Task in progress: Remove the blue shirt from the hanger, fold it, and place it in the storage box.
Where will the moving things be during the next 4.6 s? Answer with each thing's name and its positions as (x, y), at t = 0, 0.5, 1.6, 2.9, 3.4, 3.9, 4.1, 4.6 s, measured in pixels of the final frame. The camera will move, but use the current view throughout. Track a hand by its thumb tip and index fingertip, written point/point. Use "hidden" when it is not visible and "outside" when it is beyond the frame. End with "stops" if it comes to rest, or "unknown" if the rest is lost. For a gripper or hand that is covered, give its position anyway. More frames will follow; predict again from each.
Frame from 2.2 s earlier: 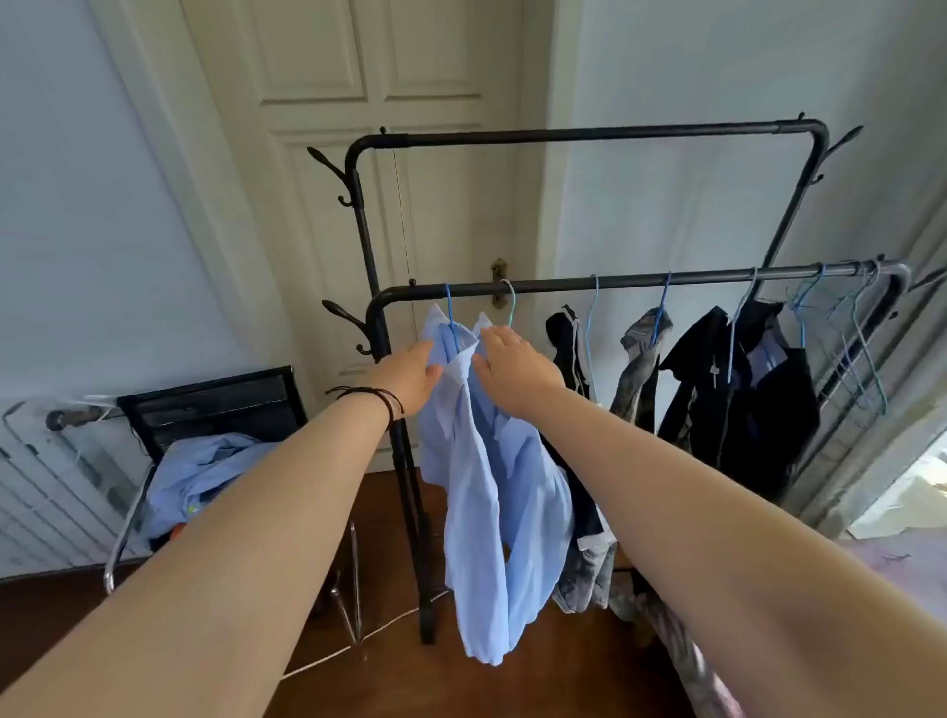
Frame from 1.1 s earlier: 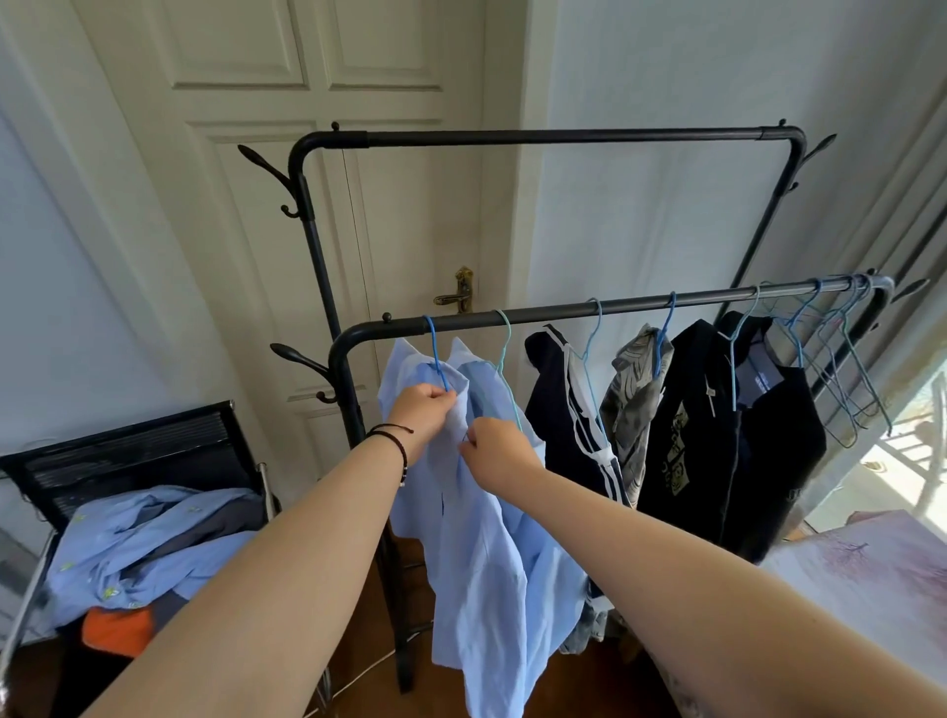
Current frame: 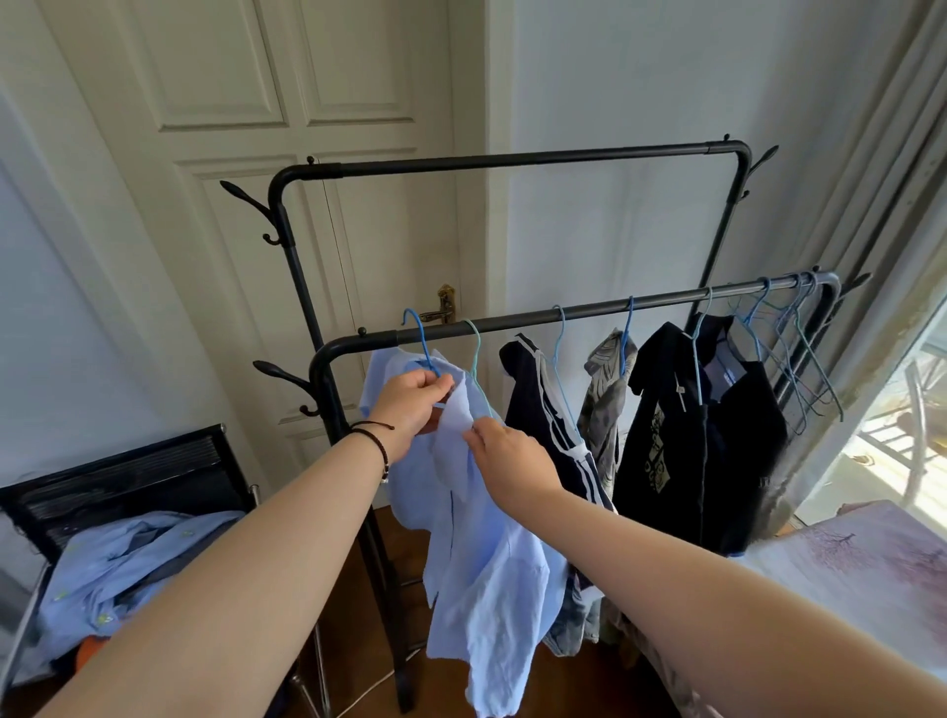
light blue button-up shirt: (471, 533) (594, 622) outside (689, 634) (621, 552) (576, 539) (600, 543) (772, 584)
blue wire hanger: (434, 373) (471, 396) (663, 424) (463, 463) (428, 405) (414, 419) (444, 414) (444, 414)
left hand: (449, 376)/(451, 391) (480, 376)/(486, 383) (602, 380)/(640, 367) (454, 397)/(476, 403) (421, 369)/(427, 378) (418, 420)/(413, 418) (475, 391)/(474, 359) (609, 403)/(622, 407)
right hand: (476, 435)/(483, 442) (602, 469)/(589, 454) (878, 541)/(846, 534) (719, 365)/(691, 397) (655, 327)/(644, 364) (622, 320)/(612, 356) (623, 305)/(605, 340) (811, 282)/(793, 317)

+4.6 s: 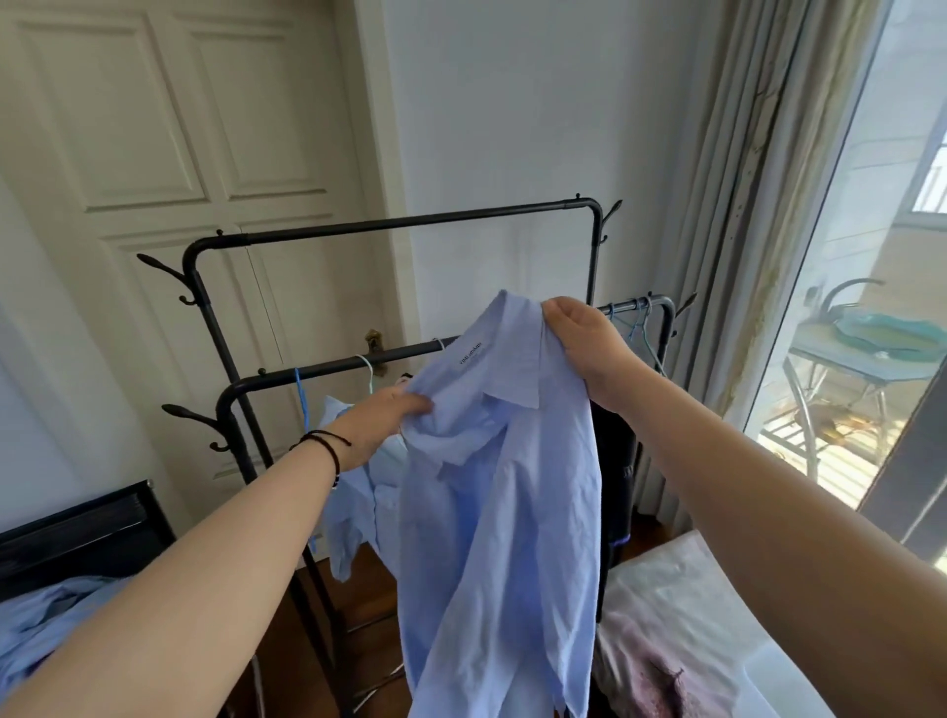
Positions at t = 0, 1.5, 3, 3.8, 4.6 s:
light blue button-up shirt: (500, 503) (642, 564) (633, 592) (588, 533) (628, 510)
left hand: (435, 403)/(446, 406) (530, 366)/(542, 370) (611, 437)/(599, 416) (614, 365)/(592, 337) (621, 335)/(618, 308)
right hand: (539, 304)/(534, 328) (702, 381)/(756, 406) (619, 411)/(602, 409) (644, 552)/(624, 524) (709, 402)/(699, 416)

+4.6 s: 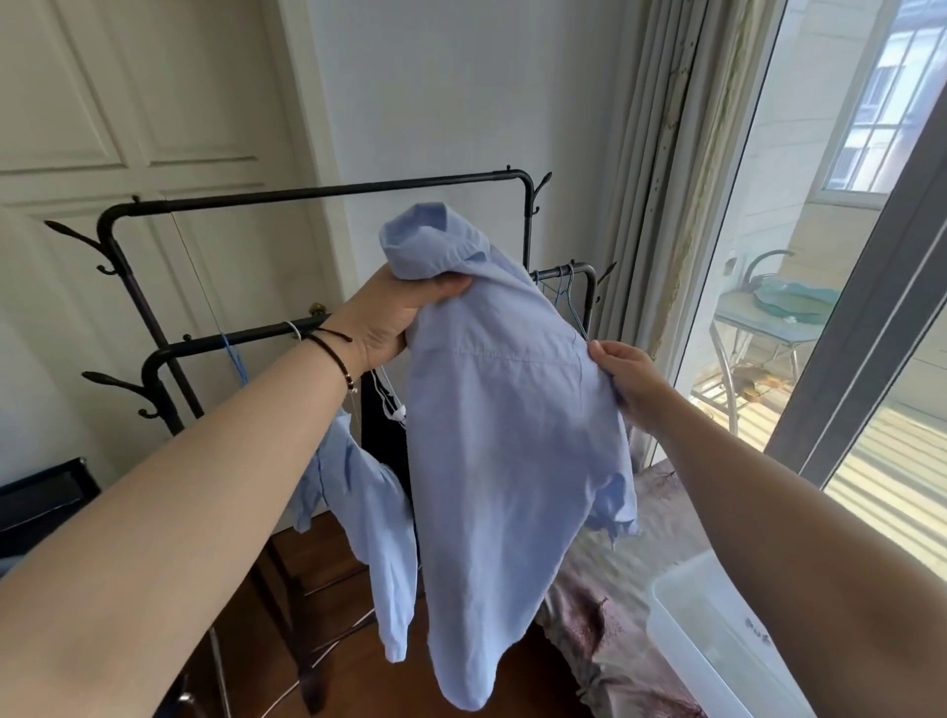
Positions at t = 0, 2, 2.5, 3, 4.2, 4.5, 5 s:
light blue button-up shirt: (503, 437) hidden (535, 465) (514, 483) (495, 479) (498, 458) (507, 467)

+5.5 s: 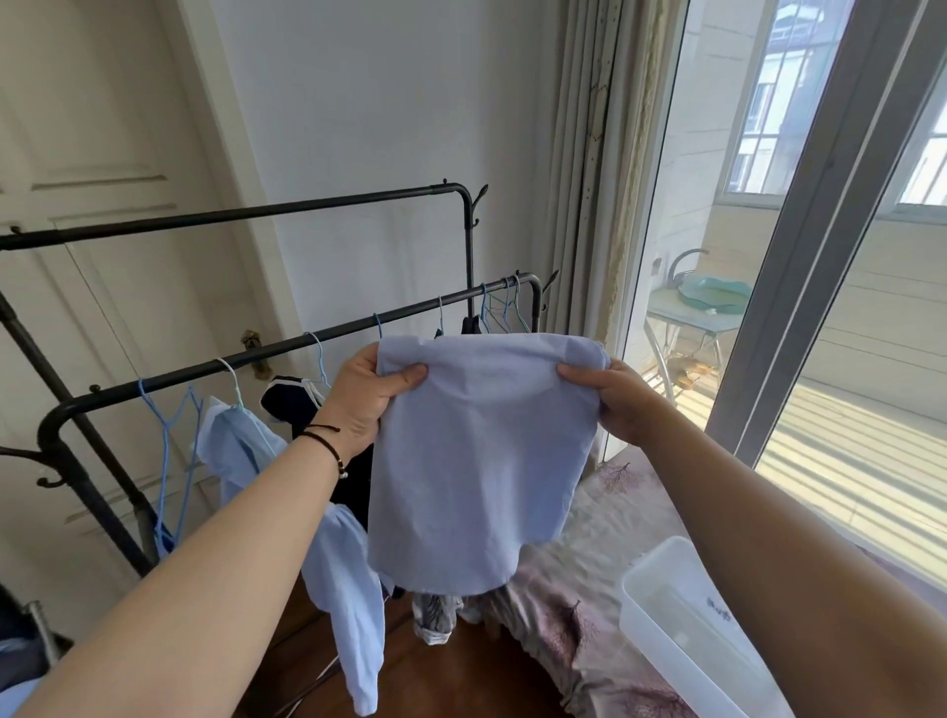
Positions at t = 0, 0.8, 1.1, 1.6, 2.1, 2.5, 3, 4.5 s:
light blue button-up shirt: (481, 452) (471, 448) (494, 445) (506, 473) (505, 461) (496, 482) (506, 504) (567, 488)
left hand: (425, 374)/(418, 354) (421, 338)/(414, 319) (441, 354)/(443, 338) (447, 334)/(457, 335) (434, 338)/(446, 335) (440, 340)/(450, 346) (458, 354)/(474, 364) (523, 402)/(530, 403)
right hand: (556, 373)/(552, 362) (546, 378)/(533, 384) (578, 368)/(549, 361) (566, 356)/(544, 379) (585, 374)/(554, 380) (547, 377)/(524, 380) (540, 409)/(517, 406) (631, 389)/(604, 408)

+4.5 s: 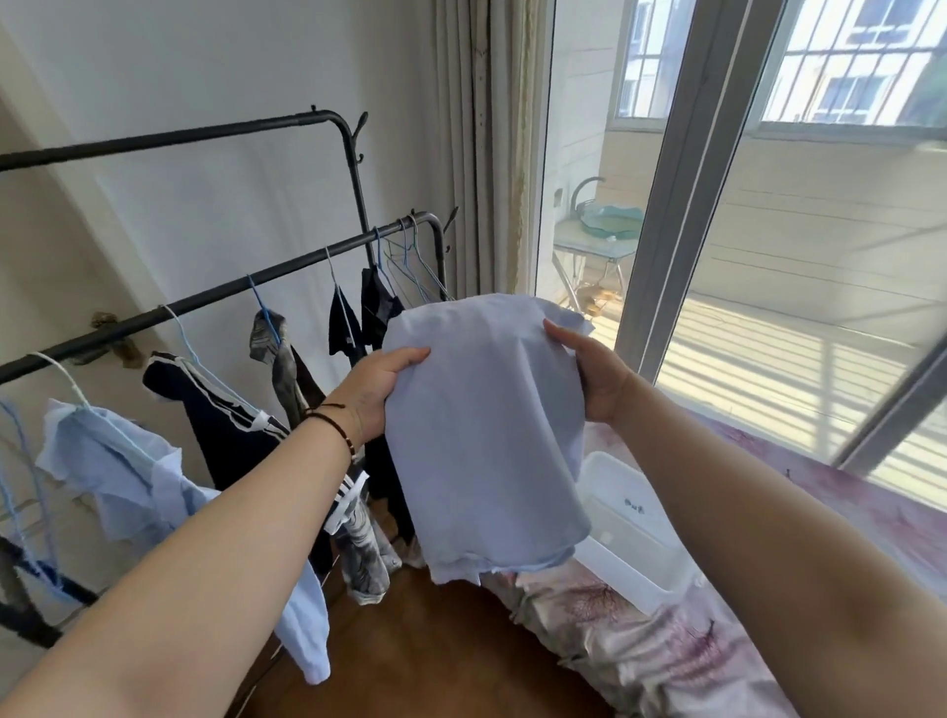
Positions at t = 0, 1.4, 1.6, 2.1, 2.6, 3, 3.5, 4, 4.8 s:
light blue button-up shirt: (485, 437) (665, 370) (674, 375) (666, 365) (640, 346) (630, 333) (650, 305) (640, 333) (653, 355)
left hand: (429, 354)/(439, 354) (600, 342)/(601, 336) (605, 337)/(600, 324) (600, 319)/(607, 318) (604, 295)/(605, 300) (587, 290)/(586, 301) (634, 337)/(628, 343) (625, 312)/(584, 309) (643, 334)/(636, 337)
right hand: (539, 326)/(516, 350) (678, 338)/(677, 334) (674, 335)/(670, 343) (700, 338)/(688, 353) (697, 351)/(657, 368) (668, 308)/(638, 342) (652, 311)/(627, 319) (651, 317)/(635, 321) (670, 323)/(648, 344)

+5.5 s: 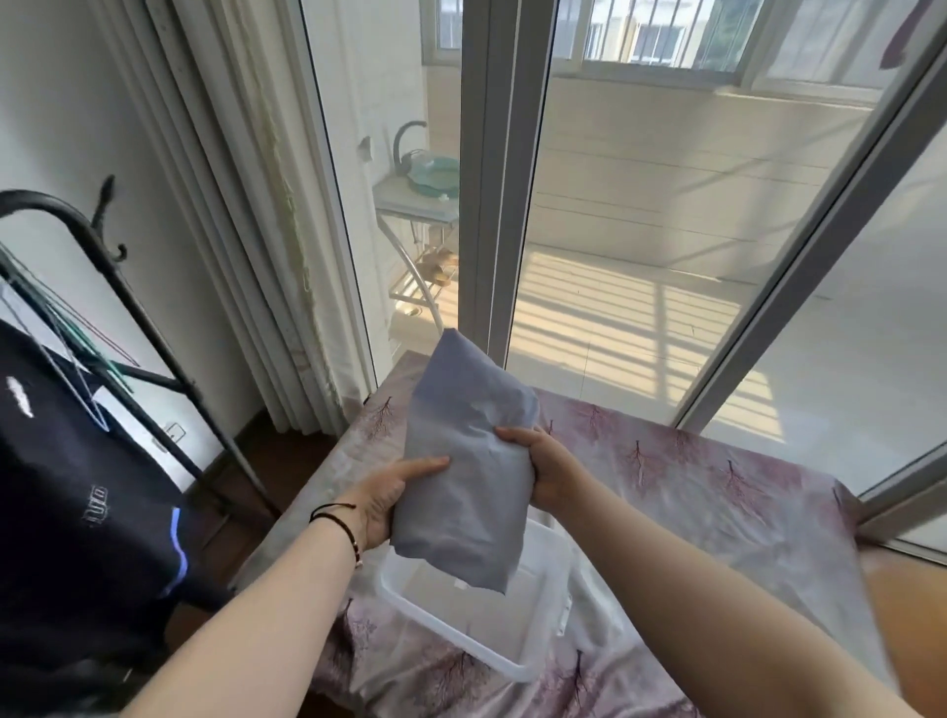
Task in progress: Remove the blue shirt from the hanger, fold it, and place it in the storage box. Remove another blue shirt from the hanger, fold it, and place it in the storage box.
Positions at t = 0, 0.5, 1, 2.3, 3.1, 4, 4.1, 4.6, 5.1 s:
light blue button-up shirt: (465, 462) (463, 527) (457, 561) (457, 593) (445, 576) (445, 576) hidden hidden hidden
left hand: (452, 468)/(458, 465) (451, 569)/(440, 538) (428, 583)/(422, 545) (448, 632)/(465, 580) (436, 507)/(436, 498) (60, 528)/(48, 502) outside unknown
right hand: (487, 440)/(488, 426) (483, 515)/(486, 504) (475, 551)/(479, 539) (452, 568)/(441, 543) (439, 497)/(433, 502) (72, 498)/(27, 519) outside unknown

